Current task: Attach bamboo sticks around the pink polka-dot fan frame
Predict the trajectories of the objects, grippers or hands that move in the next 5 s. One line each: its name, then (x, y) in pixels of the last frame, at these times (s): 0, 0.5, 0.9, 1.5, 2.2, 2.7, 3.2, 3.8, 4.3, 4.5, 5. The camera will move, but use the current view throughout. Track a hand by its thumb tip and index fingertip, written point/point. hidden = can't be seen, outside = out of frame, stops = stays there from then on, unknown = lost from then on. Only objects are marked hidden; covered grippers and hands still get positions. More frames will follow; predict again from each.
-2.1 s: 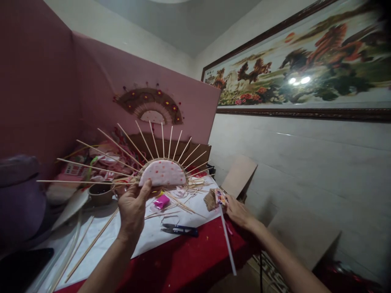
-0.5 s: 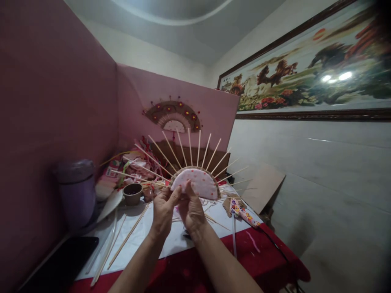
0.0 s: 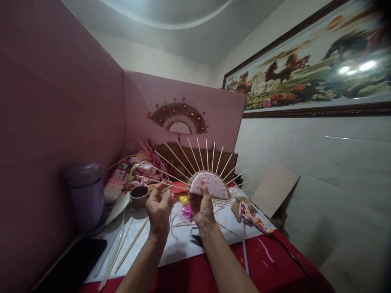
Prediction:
left hand: (172, 188)/(169, 184) (176, 189)/(175, 189) (177, 189)/(176, 189) (176, 188)/(173, 190) (176, 188)/(173, 188) (174, 187)/(172, 188) (172, 187)/(170, 188) (175, 188)/(172, 188) (177, 189)/(176, 188) stops

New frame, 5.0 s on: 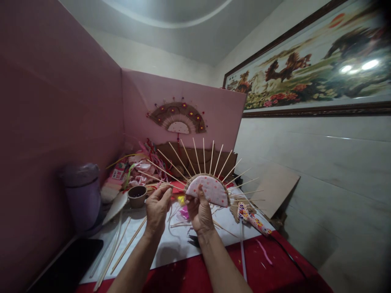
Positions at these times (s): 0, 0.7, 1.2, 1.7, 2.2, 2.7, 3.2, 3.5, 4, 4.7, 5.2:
left hand: (174, 188)/(174, 187) (173, 189)/(173, 185) (174, 190)/(173, 188) (174, 191)/(174, 187) (170, 186)/(170, 190) (168, 186)/(166, 196) (167, 186)/(168, 194) (167, 187)/(170, 193) (166, 186)/(170, 192) (169, 187)/(170, 192) (164, 186)/(168, 195)

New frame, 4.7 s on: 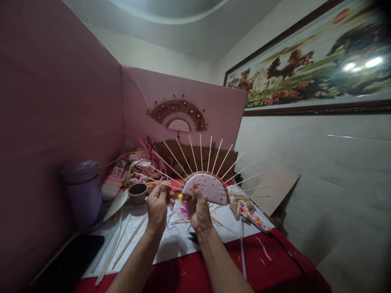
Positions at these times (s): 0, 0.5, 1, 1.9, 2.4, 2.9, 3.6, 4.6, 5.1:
left hand: (169, 185)/(171, 190) (165, 183)/(168, 192) (173, 185)/(174, 187) (170, 184)/(171, 190) (162, 183)/(165, 189) (178, 193)/(172, 191) (182, 196)/(178, 195) (178, 196)/(178, 193) (177, 193)/(176, 194)

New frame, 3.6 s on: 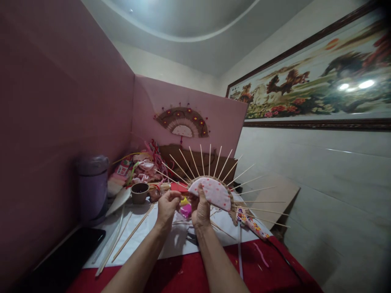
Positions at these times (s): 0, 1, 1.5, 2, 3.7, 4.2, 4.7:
pink polka-dot fan frame with bamboo spokes: (210, 192) (209, 193) (209, 194) (204, 199) (192, 201) (163, 205) (164, 216)
left hand: (183, 195)/(180, 195) (180, 195)/(179, 193) (179, 192)/(177, 193) (184, 191)/(183, 192) (177, 186)/(177, 182) (167, 184)/(170, 184) (175, 186)/(177, 187)

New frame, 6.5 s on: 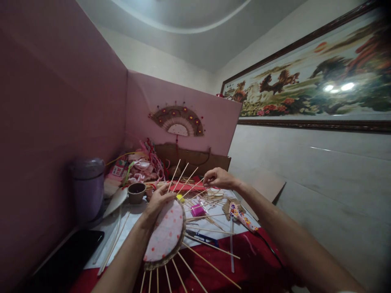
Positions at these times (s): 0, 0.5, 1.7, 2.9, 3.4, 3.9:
right hand: (206, 186)/(205, 186) (207, 192)/(206, 192) (208, 178)/(206, 178) (202, 204)/(202, 202) stops

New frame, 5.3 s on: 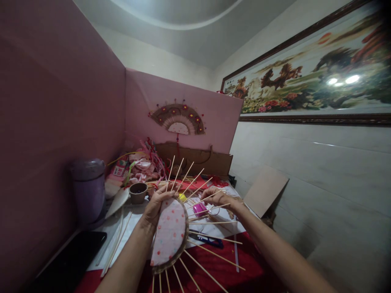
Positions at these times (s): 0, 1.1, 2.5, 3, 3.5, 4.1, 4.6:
right hand: (204, 203)/(202, 201) (204, 202)/(202, 200) (207, 199)/(205, 198) (207, 199)/(206, 198) (208, 200)/(206, 198) (207, 199)/(205, 197) (234, 199)/(235, 200)

